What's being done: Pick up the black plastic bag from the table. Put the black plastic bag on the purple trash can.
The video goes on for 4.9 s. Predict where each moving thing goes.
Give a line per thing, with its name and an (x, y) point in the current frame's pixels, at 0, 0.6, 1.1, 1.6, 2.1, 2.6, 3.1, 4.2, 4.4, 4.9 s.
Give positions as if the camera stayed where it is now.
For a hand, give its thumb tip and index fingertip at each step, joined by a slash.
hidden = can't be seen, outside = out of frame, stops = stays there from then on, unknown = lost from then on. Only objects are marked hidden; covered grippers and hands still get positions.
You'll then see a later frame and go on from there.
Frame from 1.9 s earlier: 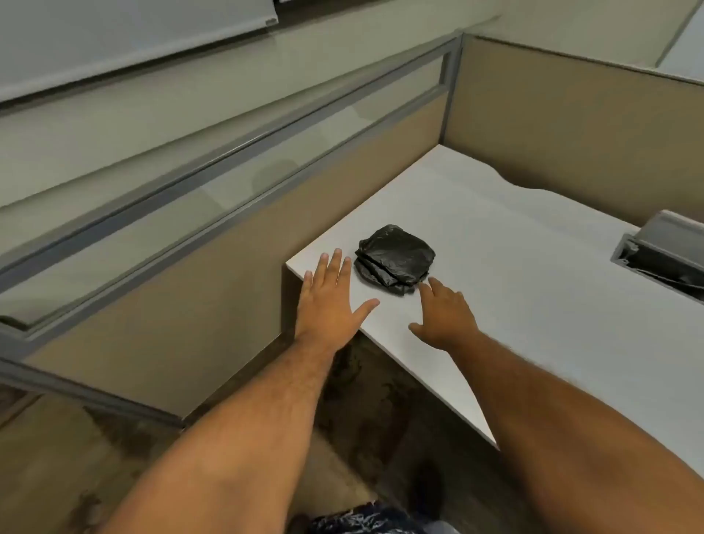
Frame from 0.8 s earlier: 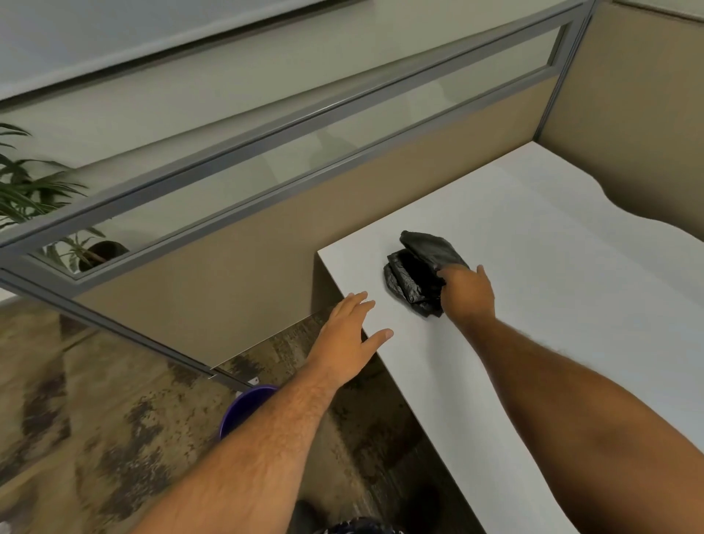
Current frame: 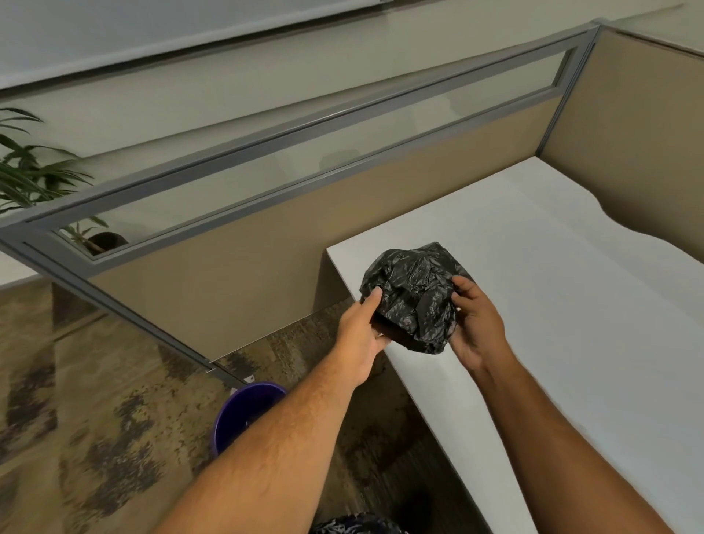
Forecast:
black plastic bag: (411, 299) (325, 341) (278, 372) (250, 421) (203, 487) (184, 432) (188, 409) (248, 428) (252, 429) (274, 412)
left hand: (380, 296)/(382, 297) (300, 304)/(306, 309) (230, 338)/(241, 332) (204, 409)/(210, 398) (156, 435)/(168, 448) (162, 404)/(170, 396) (143, 389)/(158, 380) (225, 389)/(235, 395) (232, 389)/(233, 396) (255, 374)/(256, 380)
right hand: (446, 300)/(445, 283) (344, 345)/(339, 347) (297, 392)/(284, 392) (249, 447)/(230, 438) (200, 501)/(184, 491) (167, 455)/(166, 453) (221, 454)/(212, 451) (273, 451)/(267, 452) (287, 445)/(279, 450) (287, 434)/(292, 431)

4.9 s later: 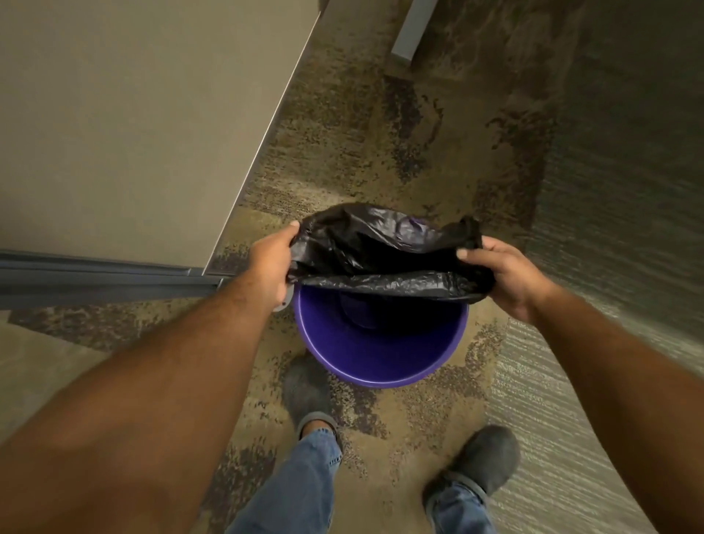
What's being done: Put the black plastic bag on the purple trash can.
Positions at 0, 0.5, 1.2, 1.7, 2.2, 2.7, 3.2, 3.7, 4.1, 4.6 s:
black plastic bag: (387, 255) (384, 255) (390, 230) (390, 264) (389, 299) (388, 296) (392, 312) (398, 308) (384, 321) (386, 320)
left hand: (302, 227)/(311, 238) (293, 249)/(297, 259) (324, 203)/(324, 211) (325, 280)/(303, 270) (312, 367)/(316, 365) (305, 362)/(309, 354) (316, 389)/(324, 383) (308, 368)/(312, 359) (288, 329)/(285, 303) (320, 300)/(314, 280)
right hand: (458, 258)/(448, 252) (461, 242)/(459, 248) (493, 241)/(457, 227) (465, 292)/(475, 239) (461, 355)/(458, 328) (456, 350)/(454, 343) (460, 371)/(450, 361) (448, 347)/(443, 336) (438, 252)/(429, 230) (449, 276)/(451, 262)

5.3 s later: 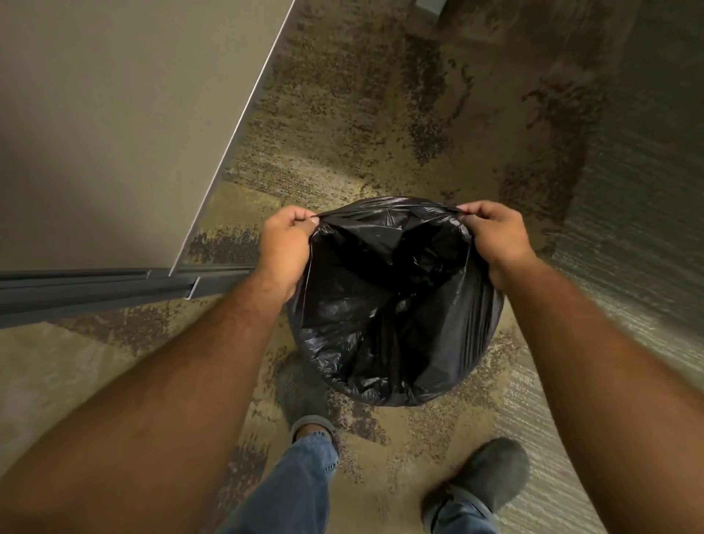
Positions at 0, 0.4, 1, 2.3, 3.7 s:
black plastic bag: (393, 298) (397, 291) (392, 304) (462, 295) outside
purple trash can: (393, 301) (393, 301) (395, 307) (490, 306) outside
left hand: (314, 223)/(319, 222) (312, 238)/(324, 244) (286, 329)/(303, 319) (359, 272)/(356, 240) (689, 200)/(702, 151)
right hand: (457, 222)/(452, 216) (462, 230)/(455, 233) (490, 336)/(483, 324) (551, 359)/(569, 327) outside

